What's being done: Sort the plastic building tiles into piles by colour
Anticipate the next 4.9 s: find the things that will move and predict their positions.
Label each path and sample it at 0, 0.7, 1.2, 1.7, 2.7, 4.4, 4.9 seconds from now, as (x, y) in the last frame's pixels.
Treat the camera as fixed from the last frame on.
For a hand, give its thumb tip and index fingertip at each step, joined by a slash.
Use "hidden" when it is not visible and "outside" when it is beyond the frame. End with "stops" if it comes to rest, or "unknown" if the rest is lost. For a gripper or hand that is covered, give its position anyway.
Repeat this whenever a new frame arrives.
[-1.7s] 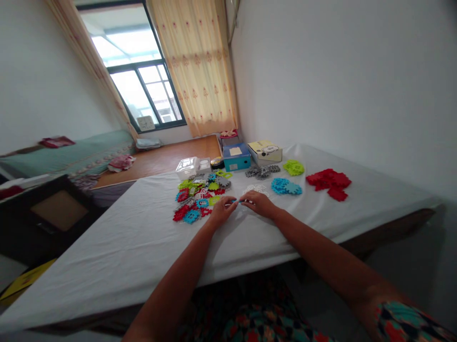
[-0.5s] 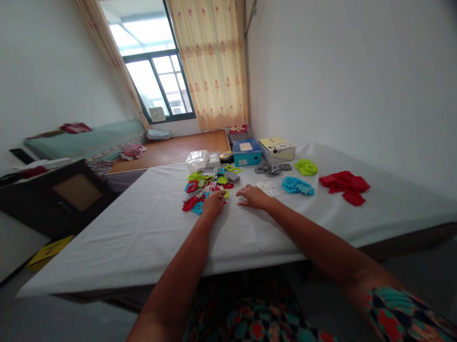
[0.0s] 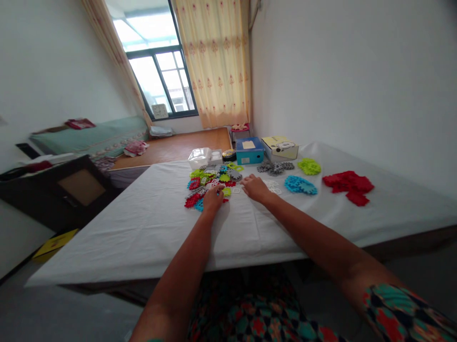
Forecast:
lime green tile: (227, 192) (228, 191) (234, 191) (240, 190) (304, 184) hidden hidden
left hand: (220, 192)/(225, 188) (230, 196)/(229, 189) (228, 189)/(228, 191) (234, 188)/(238, 188) (234, 194)/(239, 192) (239, 213)/(245, 212) (239, 222)/(244, 222)
right hand: (243, 188)/(241, 186) (256, 182)/(253, 180) (254, 188)/(248, 185) (242, 191)/(240, 188) (303, 175)/(300, 172) (289, 160)/(290, 161) (214, 201)/(209, 195)

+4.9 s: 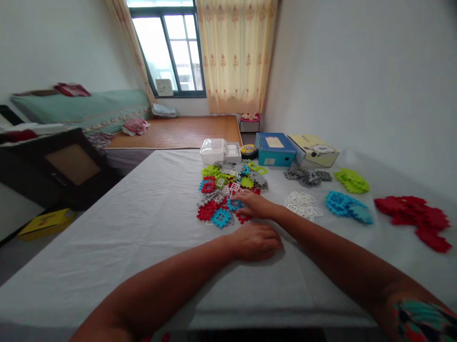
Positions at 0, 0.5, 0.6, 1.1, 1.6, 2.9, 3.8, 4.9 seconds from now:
blue square tile: (234, 203) (279, 177) (317, 177) hidden hidden hidden hidden hidden
blue square tile: (222, 218) (222, 218) (222, 218) (222, 218) (233, 208) hidden hidden hidden
left hand: (275, 252)/(281, 252) (224, 185)/(228, 183) (203, 172)/(206, 171) (208, 182)/(211, 182) (205, 181)/(209, 182) (207, 183)/(209, 182) (206, 183)/(207, 182) (209, 184)/(211, 188)
right hand: (236, 214)/(230, 204) (280, 184)/(279, 177) (312, 184)/(314, 176) (243, 220)/(238, 208) (241, 215)/(233, 203) (248, 219)/(243, 210) (427, 224)/(429, 221) (254, 184)/(253, 172)

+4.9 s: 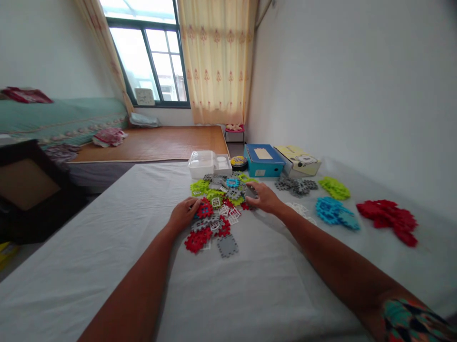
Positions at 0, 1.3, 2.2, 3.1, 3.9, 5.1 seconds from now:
blue gear tile: (202, 213) (201, 212) (224, 212) hidden hidden hidden
red square tile: (204, 207) (206, 207) hidden (202, 205) (250, 219) hidden
left hand: (201, 201)/(203, 204) (202, 207)/(202, 202) (222, 204)/(222, 200) (202, 201)/(202, 197) (248, 232)/(253, 212) (212, 218)/(213, 213)

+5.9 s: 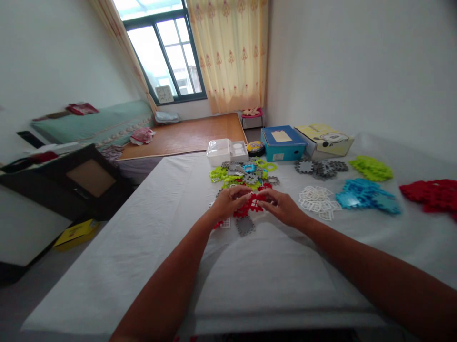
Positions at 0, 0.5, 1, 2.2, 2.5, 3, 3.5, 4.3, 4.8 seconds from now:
red open frame tile: hidden (239, 209) (239, 209) (274, 213) (408, 166) hidden hidden hidden hidden
red ring gear tile: hidden hidden hidden hidden hidden (243, 208) (243, 211) (269, 192) outside
red gear tile: hidden (217, 215) (217, 215) (217, 215) (217, 215) (217, 215) (217, 215) (227, 202) (238, 204)
left hand: (250, 198)/(252, 193) (238, 206)/(241, 199) (228, 196)/(233, 196) (270, 224)/(274, 208) (253, 206)/(258, 200) (239, 206)/(241, 204) (227, 203)/(230, 204) (232, 210)/(238, 199) (244, 208)/(248, 201)

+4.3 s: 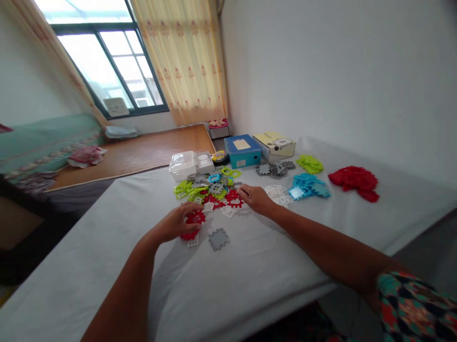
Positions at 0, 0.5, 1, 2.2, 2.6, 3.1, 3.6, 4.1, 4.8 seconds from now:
red ring gear tile: (235, 199) (368, 167) hidden hidden hidden hidden hidden hidden hidden
red gear tile: (195, 219) (207, 218) (212, 215) hidden hidden hidden hidden hidden hidden
grey square tile: (218, 239) (218, 239) (218, 239) (218, 239) (218, 239) (224, 237) (248, 197) (264, 170) hidden
left hand: (200, 226)/(205, 212) (213, 221)/(217, 213) (217, 220)/(221, 207) (214, 213)/(219, 206) (193, 209)/(198, 204) (193, 210)/(198, 207) (194, 210)/(199, 208) (196, 210)/(198, 205) (194, 217)/(193, 201)
right hand: (239, 192)/(241, 197) (381, 161)/(379, 163) (391, 162)/(378, 164) (372, 167)/(374, 163) (263, 192)/(257, 191) (225, 243)/(221, 238) unknown

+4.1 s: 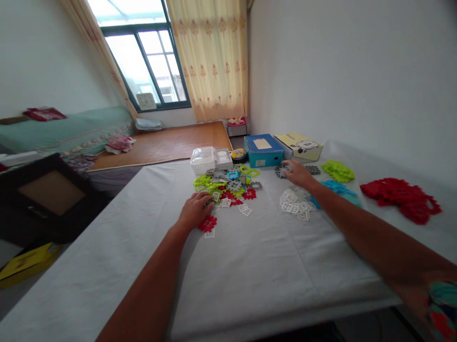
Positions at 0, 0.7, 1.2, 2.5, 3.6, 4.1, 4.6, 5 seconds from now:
grey gear tile: hidden (208, 203) (215, 199) (289, 166) hidden hidden hidden hidden
red square tile: (208, 223) (208, 223) (208, 223) (206, 224) (281, 189) (380, 186) hidden hidden
left hand: (212, 204)/(215, 199) (210, 210)/(210, 194) (215, 205)/(215, 192) (212, 212)/(216, 210) (235, 217)/(241, 205) (229, 215)/(237, 210) stops
right hand: (283, 171)/(280, 166) (263, 202)/(254, 200) (258, 206)/(250, 204) (291, 162)/(291, 159) (286, 187)/(282, 182) (383, 181)/(381, 182) (302, 188)/(298, 185) (243, 216)/(243, 210)

